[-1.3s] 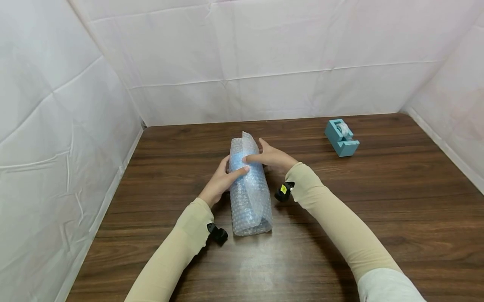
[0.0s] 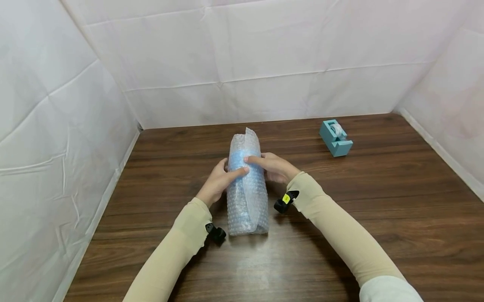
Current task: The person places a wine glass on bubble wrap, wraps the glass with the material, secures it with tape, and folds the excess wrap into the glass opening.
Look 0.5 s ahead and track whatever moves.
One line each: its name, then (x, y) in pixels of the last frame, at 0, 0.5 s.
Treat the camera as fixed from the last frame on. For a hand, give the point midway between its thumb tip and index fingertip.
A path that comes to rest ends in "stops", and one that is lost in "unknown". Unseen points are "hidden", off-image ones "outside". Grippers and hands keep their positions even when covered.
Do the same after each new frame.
blue wine glass in bubble wrap: (247, 183) (251, 170)
left hand: (240, 162) (246, 148)
right hand: (248, 159) (254, 143)

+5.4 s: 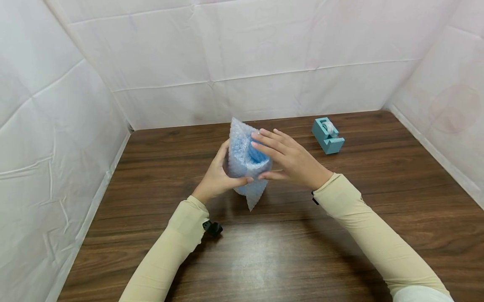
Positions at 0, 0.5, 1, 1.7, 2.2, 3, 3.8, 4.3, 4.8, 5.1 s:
blue wine glass in bubble wrap: (250, 164) (250, 167) (251, 170) (253, 169) (253, 169) (255, 170) (255, 173) (253, 171) (252, 165) (249, 160)
left hand: (248, 157) (248, 157) (249, 158) (249, 159) (244, 154) (253, 171) (251, 174) (250, 159) (247, 153) (245, 149)
right hand: (258, 161) (260, 168) (261, 172) (260, 152) (260, 152) (260, 153) (257, 155) (257, 153) (258, 147) (258, 145)

